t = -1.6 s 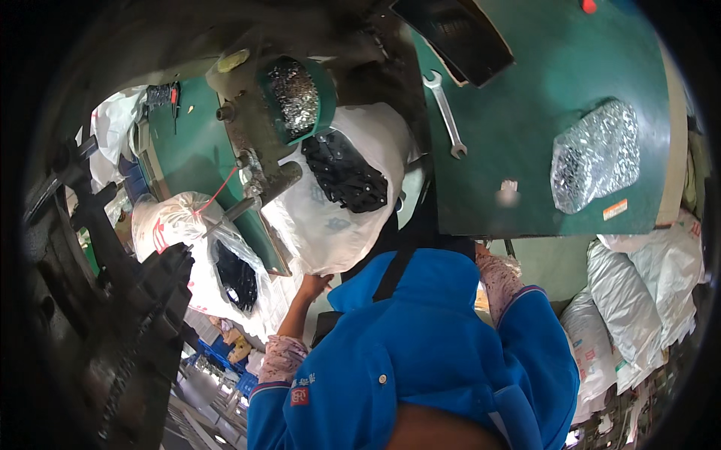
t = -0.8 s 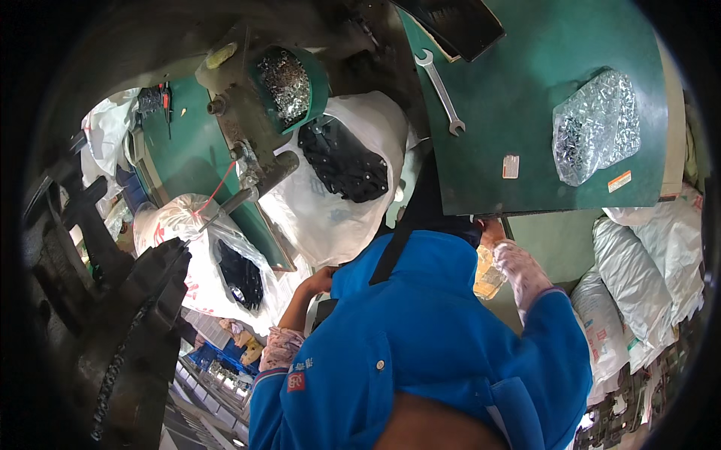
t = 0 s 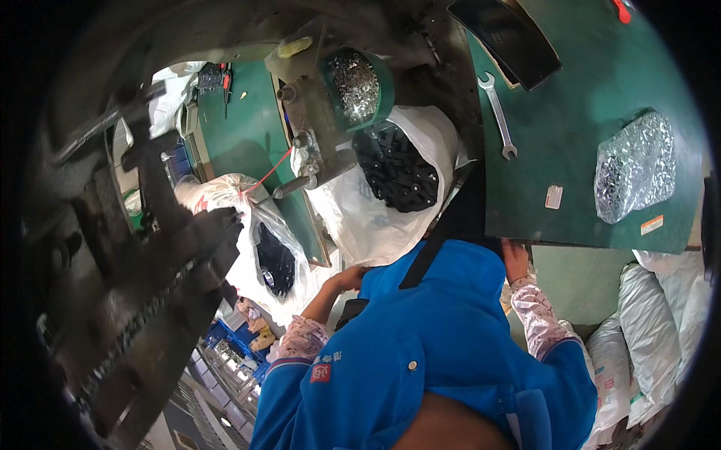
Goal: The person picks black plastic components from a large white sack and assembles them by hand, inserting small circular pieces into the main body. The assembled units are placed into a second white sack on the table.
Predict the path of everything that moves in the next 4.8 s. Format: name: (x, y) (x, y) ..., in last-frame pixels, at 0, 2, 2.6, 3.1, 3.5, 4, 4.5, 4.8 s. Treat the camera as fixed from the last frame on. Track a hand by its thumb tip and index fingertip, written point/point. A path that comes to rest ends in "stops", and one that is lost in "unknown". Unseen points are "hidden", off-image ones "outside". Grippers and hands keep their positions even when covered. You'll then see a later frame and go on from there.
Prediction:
left hand: (372, 288)/(374, 283) (295, 252)/(279, 242) (303, 244)/(297, 230) (314, 223)/(313, 207) (312, 234)/(308, 216) (310, 238)/(305, 221) (300, 238)/(297, 225) (295, 237)/(290, 223)
right hand: (506, 241)/(506, 238) (664, 97)/(666, 95) (652, 149)/(643, 153) unknown

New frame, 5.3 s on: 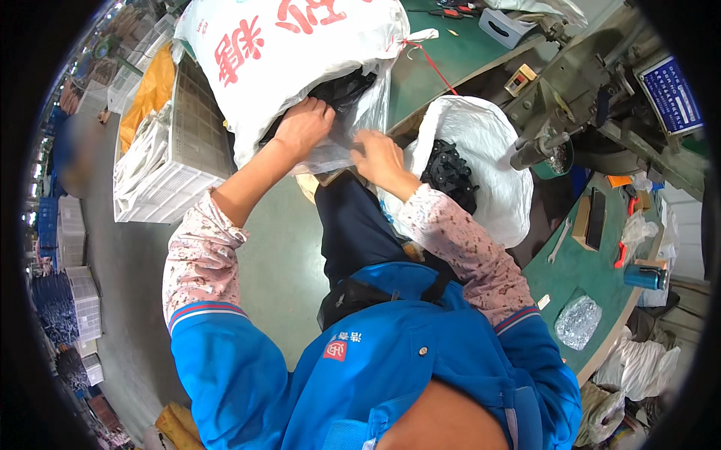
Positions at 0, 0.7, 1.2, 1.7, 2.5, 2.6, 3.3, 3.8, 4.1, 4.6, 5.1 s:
clear plastic sack liner: (351, 129) (357, 136) (352, 154) (354, 157) (362, 170) stops
handful of black plastic parts: hidden hidden hidden (337, 115) (333, 118) (342, 128) (460, 209) (470, 207) (470, 201) stops
black plastic hinged arm: hidden hidden (336, 193) (338, 195) (382, 203) (400, 199) (509, 201) (540, 186) (579, 140) (556, 140) (556, 140)
left hand: (313, 126)/(323, 112) (311, 132)/(329, 111) (323, 128)/(340, 107) (317, 128)/(335, 114) (346, 100)/(347, 84) (358, 109)/(360, 96) (480, 197)/(490, 180) (493, 179)/(498, 180) (486, 164)/(488, 164) (492, 171)/(493, 166) (480, 165)/(481, 158)
right hand: (355, 152)/(359, 143) (354, 178)/(350, 170) (348, 185)/(345, 185) (349, 185)/(346, 186) (368, 202)/(369, 198) (393, 196)/(390, 193) (508, 192)/(488, 169) (542, 180)/(541, 171) (584, 143)/(579, 126) (539, 198)/(538, 173) (536, 207)/(530, 194)

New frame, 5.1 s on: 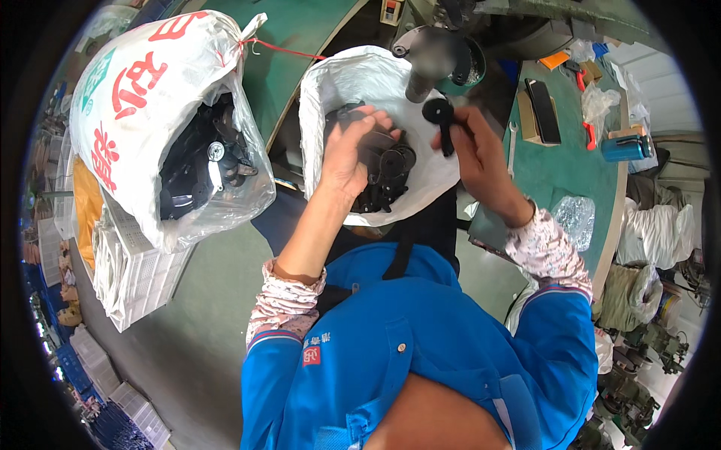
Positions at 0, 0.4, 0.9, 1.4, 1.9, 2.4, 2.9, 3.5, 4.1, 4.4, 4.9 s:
handful of black plastic parts: (382, 154) (386, 154) (388, 155) (393, 162) (382, 146) (383, 135) (382, 152) (366, 140) (379, 134) (379, 150) hidden
black plastic hinged arm: (439, 115) (430, 125) (423, 118) (425, 104) (443, 18) (425, 24) hidden hidden hidden hidden hidden
black plastic hinged arm: hidden hidden hidden hidden hidden (408, 124) (421, 120) (438, 27) (428, 45) hidden hidden
black plastic hinged arm: hidden hidden hidden hidden hidden hidden hidden hidden (392, 115) (400, 128) (441, 33)
left hand: (370, 118)/(371, 109) (375, 115)/(373, 108) (379, 117)/(372, 110) (392, 127)/(382, 112) (360, 109)/(357, 110) (361, 107)/(360, 106) (366, 116)/(373, 114) (369, 128)/(360, 103) (385, 120)/(384, 111) (393, 129)/(395, 121) (363, 118)/(384, 116)
right hand: (450, 134)/(438, 123) (436, 126)/(423, 128) (435, 113)/(428, 113) (439, 103)/(427, 86) (457, 23)/(450, 19) (410, 146)/(408, 135) (427, 124)/(425, 102) (452, 28)/(444, 21) (413, 141)/(409, 120) (415, 132)/(406, 116) (449, 34)/(439, 29)

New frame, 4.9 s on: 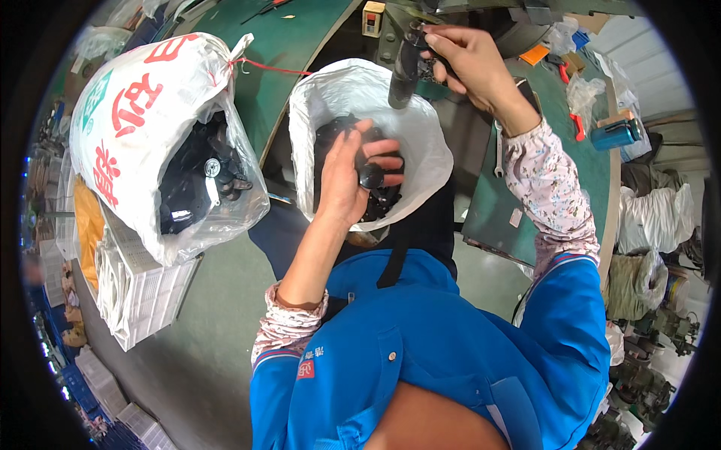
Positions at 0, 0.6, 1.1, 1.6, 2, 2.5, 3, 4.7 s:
handful of black plastic parts: hidden hidden hidden hidden hidden (210, 167) (203, 171) (330, 159)
black plastic hinged arm: (370, 173) (397, 196) (375, 207) (292, 192) (291, 202) (292, 203) (295, 204) (429, 47)
left hand: (351, 128)/(371, 125) (382, 200)/(379, 180) (219, 197)/(236, 147) (226, 186)/(241, 161) (227, 182)/(238, 171) (213, 188)/(225, 162) (209, 175)/(206, 149) (309, 155)/(317, 124)
right hand: (426, 40)/(417, 37) (410, 201)/(399, 183) (360, 224)/(358, 212) (267, 207)/(274, 215) (266, 216)/(274, 226) (267, 218)/(272, 228) (271, 217)/(275, 229) (444, 53)/(433, 37)

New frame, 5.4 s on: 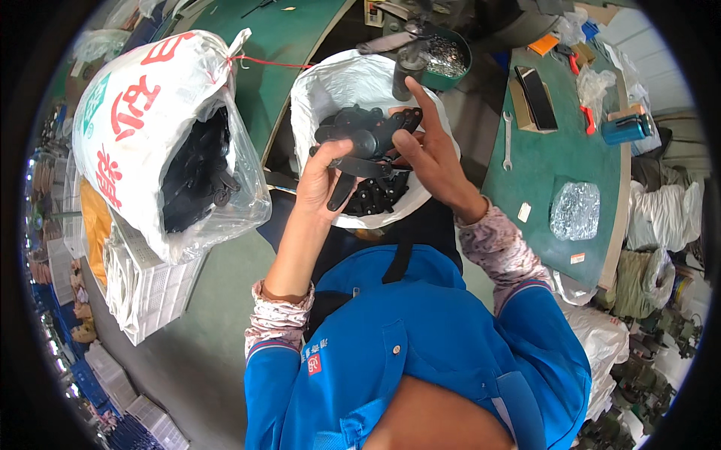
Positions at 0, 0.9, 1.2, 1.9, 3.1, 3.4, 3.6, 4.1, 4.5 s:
handful of black plastic parts: (357, 146) (374, 164) (379, 156) (373, 144) (365, 156) (376, 158) (365, 154) (362, 146) (383, 162)
black plastic hinged arm: hidden hidden (401, 122) (389, 108) (407, 117) (404, 133) (423, 103) (413, 30) (400, 40)
left hand: (344, 141)/(359, 126) (372, 156)/(371, 139) (371, 159)/(376, 146) (353, 120)/(349, 112) (388, 163)/(384, 140) (398, 176)/(397, 151) (385, 168)/(386, 142) (383, 150)/(377, 124) (403, 165)/(402, 140)
right hand: (400, 132)/(413, 86) (396, 142)/(391, 139) (419, 127)/(412, 130) (406, 143)/(399, 139) (420, 114)/(417, 108) (415, 128)/(406, 117) (435, 100)/(424, 83) (424, 29)/(416, 29) (410, 119)/(400, 108)

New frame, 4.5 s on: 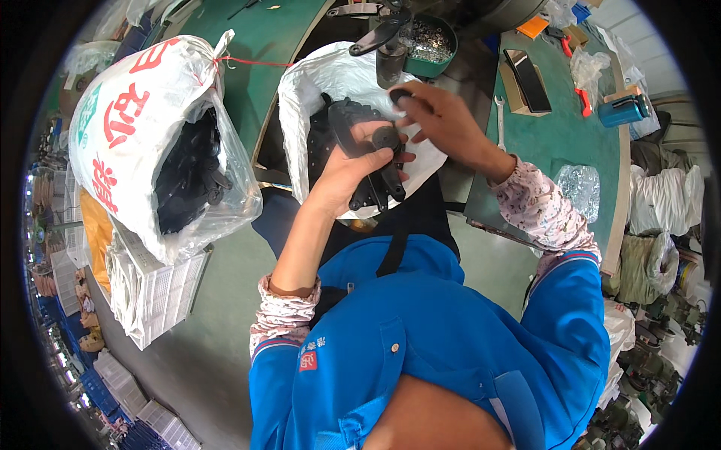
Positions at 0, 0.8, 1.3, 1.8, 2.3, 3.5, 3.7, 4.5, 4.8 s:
handful of black plastic parts: (375, 152) (361, 150) (377, 156) (374, 163) (368, 167) (370, 152) hidden hidden hidden
black plastic hinged arm: (401, 99) (408, 10) (386, 19) (386, 19) hidden hidden hidden hidden hidden
black plastic hinged arm: hidden hidden hidden (406, 129) (420, 31) (392, 49) hidden hidden hidden
black plastic hinged arm: hidden hidden hidden hidden hidden (388, 141) (399, 92) (395, 13) hidden
black plastic hinged arm: hidden hidden hidden hidden hidden hidden (369, 150) (340, 51) (384, 16)
left hand: (395, 153)/(393, 129) (378, 150)/(376, 121) (393, 169)/(398, 146) (386, 159)/(379, 129) (364, 149)/(365, 124) (399, 159)/(370, 125) (395, 149)/(371, 115) (340, 19)/(358, 36) (355, 27)/(365, 40)
right hand: (400, 107)/(390, 98) (423, 1)/outside (402, 85)/(396, 73) (419, 137)/(404, 118) (431, 35)/(416, 15) (399, 136)/(386, 123) (417, 91)/(403, 75) (423, 27)/(415, 31) (428, 30)/(415, 42)

